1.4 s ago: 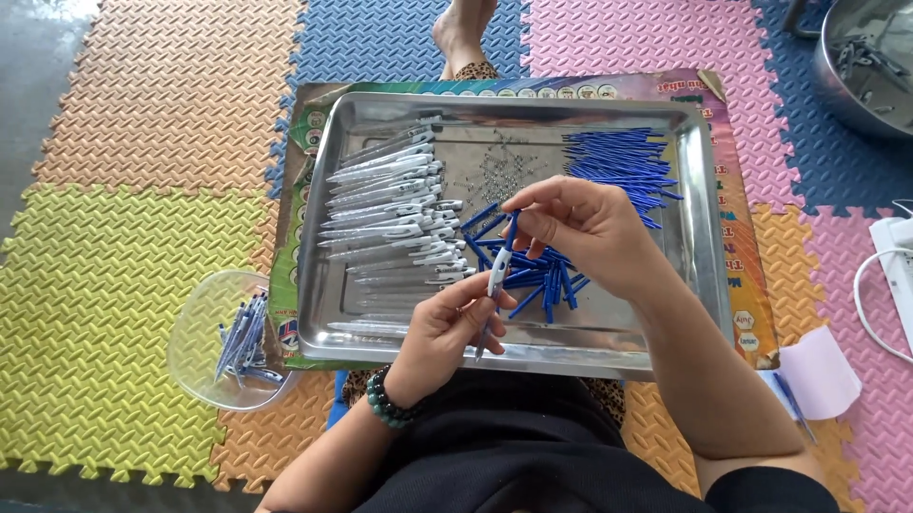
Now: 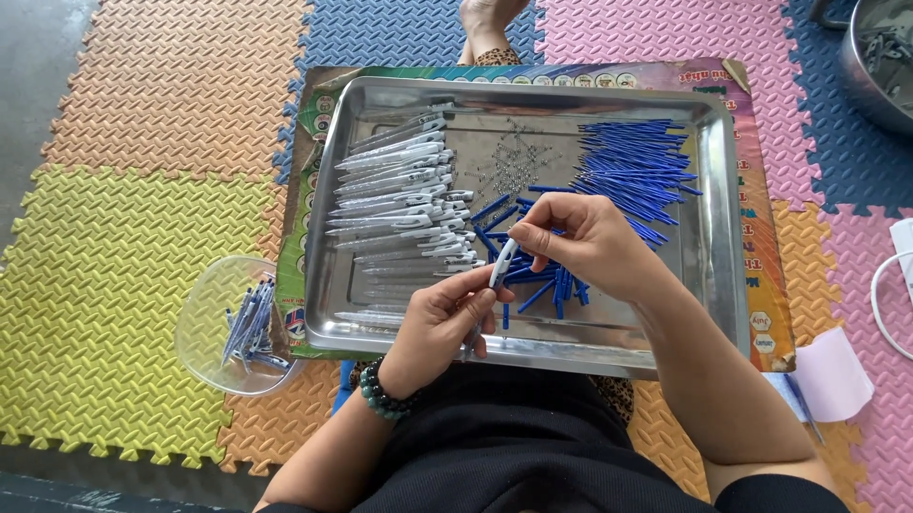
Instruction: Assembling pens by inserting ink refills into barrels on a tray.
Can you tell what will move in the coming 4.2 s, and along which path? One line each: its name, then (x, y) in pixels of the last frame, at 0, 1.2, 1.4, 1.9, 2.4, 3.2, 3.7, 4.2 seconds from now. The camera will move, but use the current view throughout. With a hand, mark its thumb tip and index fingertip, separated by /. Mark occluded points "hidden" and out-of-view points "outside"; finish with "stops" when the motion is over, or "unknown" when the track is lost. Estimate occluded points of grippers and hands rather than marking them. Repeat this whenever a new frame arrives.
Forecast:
clear pen barrel with white clip: hidden hidden hidden hidden hidden (399, 309) (391, 281) (492, 297)
left hand: (487, 294)/(500, 264) (480, 297)/(494, 269) (483, 300)/(496, 269) (338, 256)/(342, 224) (209, 292)/(188, 268) (401, 318)/(408, 301) (405, 289)/(410, 261) (492, 302)/(495, 256)
right hand: (520, 231)/(518, 241) (519, 230)/(518, 249) (520, 228)/(520, 254) (552, 181)/(549, 180) (500, 205)/(496, 205) (490, 245)/(485, 237) (474, 236)/(471, 222) (511, 265)/(512, 245)

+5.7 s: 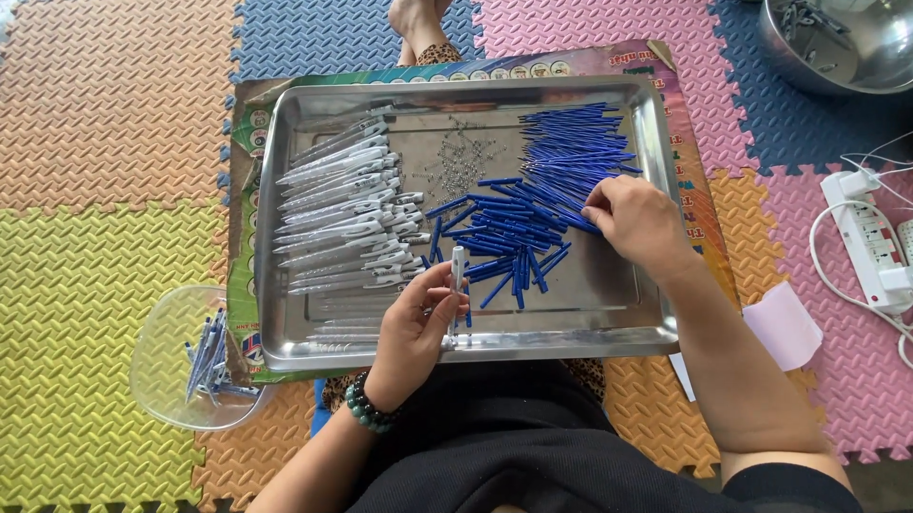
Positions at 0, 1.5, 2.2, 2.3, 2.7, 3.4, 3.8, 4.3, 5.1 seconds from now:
thin blue ink refill: (585, 218) (475, 278) hidden hidden hidden hidden hidden hidden hidden
short blue pen plunger: hidden hidden hidden hidden (514, 229) (476, 226) (473, 230) (474, 236) (474, 248)
left hand: (455, 300)/(454, 261) (460, 310)/(470, 274) (442, 296)/(447, 254) (444, 297)/(447, 256) (450, 301)/(451, 261) (454, 305)/(456, 262) (457, 307)/(460, 264) stops
right hand: (591, 213)/(594, 209) (517, 227)/(492, 212) (547, 264)/(530, 239) (547, 258)/(529, 235) (517, 239)/(500, 219) (480, 219)/(474, 201) (478, 222)/(474, 198) (482, 221)/(476, 210) (480, 232)/(479, 218)

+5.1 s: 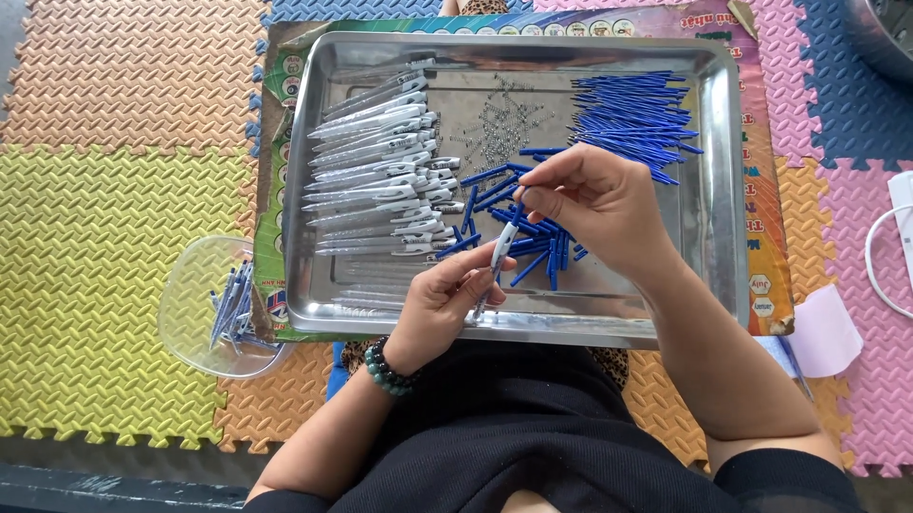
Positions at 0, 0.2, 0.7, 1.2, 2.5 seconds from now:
left hand: (488, 276)/(500, 236) (487, 274)/(498, 234) (485, 275)/(495, 235) (488, 277)/(496, 238) (313, 275)/(329, 243)
right hand: (526, 196)/(526, 180) (524, 198)/(516, 192) (520, 205)/(517, 207) (512, 208)/(520, 216) (543, 158)/(541, 146)

